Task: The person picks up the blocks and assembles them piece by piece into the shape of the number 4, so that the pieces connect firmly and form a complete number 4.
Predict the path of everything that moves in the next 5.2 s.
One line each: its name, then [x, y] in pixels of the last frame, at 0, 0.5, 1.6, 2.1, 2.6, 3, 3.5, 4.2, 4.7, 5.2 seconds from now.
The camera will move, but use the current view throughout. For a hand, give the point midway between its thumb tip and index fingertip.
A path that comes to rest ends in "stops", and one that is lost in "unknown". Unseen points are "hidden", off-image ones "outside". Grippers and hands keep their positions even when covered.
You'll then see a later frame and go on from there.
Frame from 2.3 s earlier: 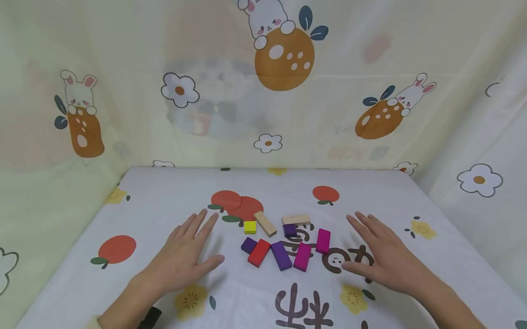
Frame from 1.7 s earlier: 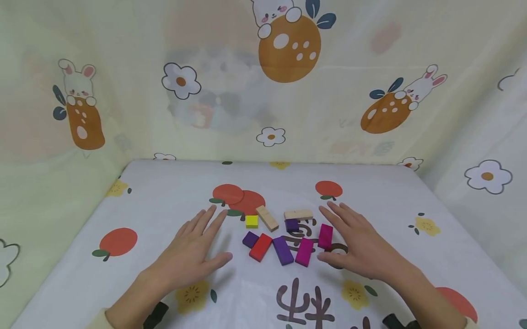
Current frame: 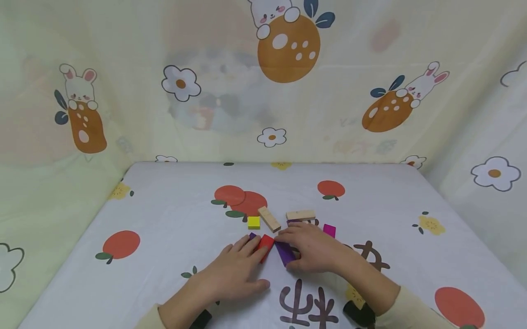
long purple block: [286, 253] [286, 255] [291, 268] [294, 278] [296, 285] [296, 289] [296, 291] stops
right hand: [288, 250] [289, 251] [294, 266] [297, 275] [298, 282] [297, 287] [298, 289] stops

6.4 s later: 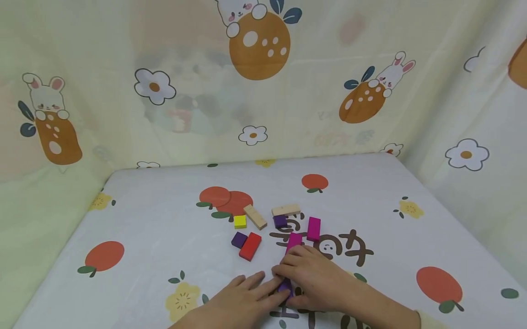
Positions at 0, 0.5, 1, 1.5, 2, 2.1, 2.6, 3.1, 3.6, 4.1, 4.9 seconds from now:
magenta rectangular block: [294, 241] [294, 241] [294, 241] [294, 241] [292, 249] [292, 249] [284, 246] [281, 251] [280, 255] stops
right hand: [287, 284] [288, 285] [291, 264] [295, 253] [297, 245] [297, 244] [289, 243] [286, 250] [285, 255] stops

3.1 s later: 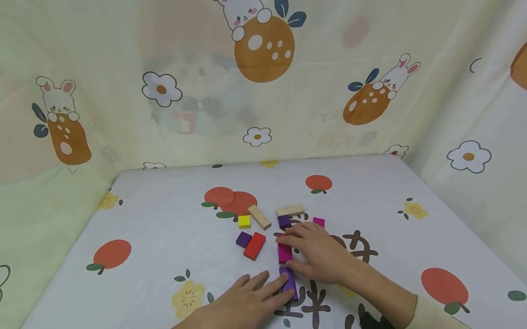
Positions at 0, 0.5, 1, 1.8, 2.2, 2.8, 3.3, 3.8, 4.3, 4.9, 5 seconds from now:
right hand: [289, 250] [289, 256] [289, 254] [288, 257] [289, 257] [291, 258] [291, 258] [291, 258] [291, 258] [295, 241] [296, 238]

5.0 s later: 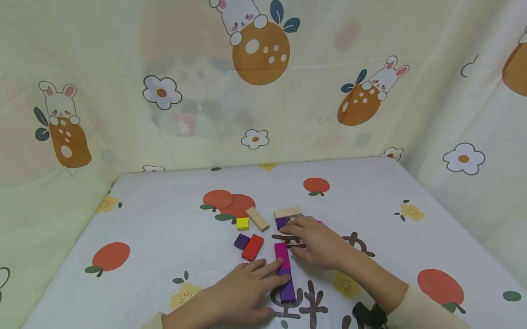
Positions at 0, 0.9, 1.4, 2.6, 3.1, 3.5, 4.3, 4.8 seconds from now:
dark purple cube: [282, 223] [282, 223] [282, 224] [283, 226] [283, 225] [280, 226] [280, 234] [280, 235]
right hand: [293, 239] [289, 227] [290, 225] [290, 226] [290, 223] [288, 225] [288, 232] [288, 233]

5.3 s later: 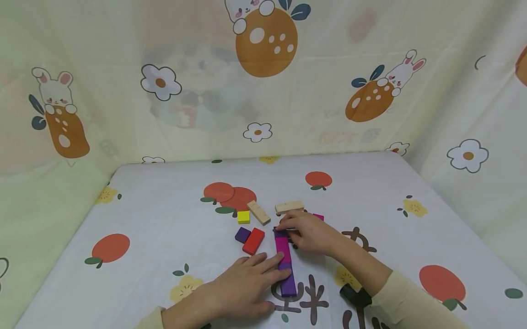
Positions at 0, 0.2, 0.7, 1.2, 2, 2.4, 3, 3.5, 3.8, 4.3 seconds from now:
magenta rectangular block: [319, 218] [319, 218] hidden hidden [314, 227] [316, 228] [316, 229] [315, 231] [312, 231] [309, 230]
right hand: [291, 231] [291, 231] [292, 225] [296, 221] [307, 224] [311, 226] [312, 226] [316, 228] [316, 229] [312, 230]

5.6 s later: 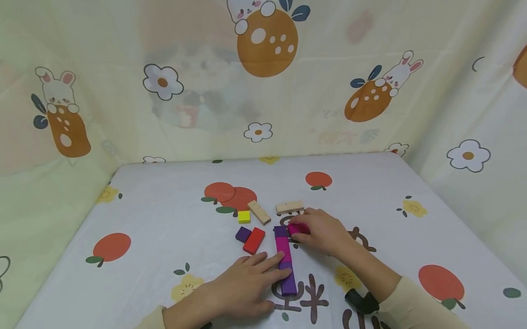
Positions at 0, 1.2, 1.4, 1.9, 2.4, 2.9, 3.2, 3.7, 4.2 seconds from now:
right hand: [300, 228] [299, 228] [296, 232] [290, 243] stops

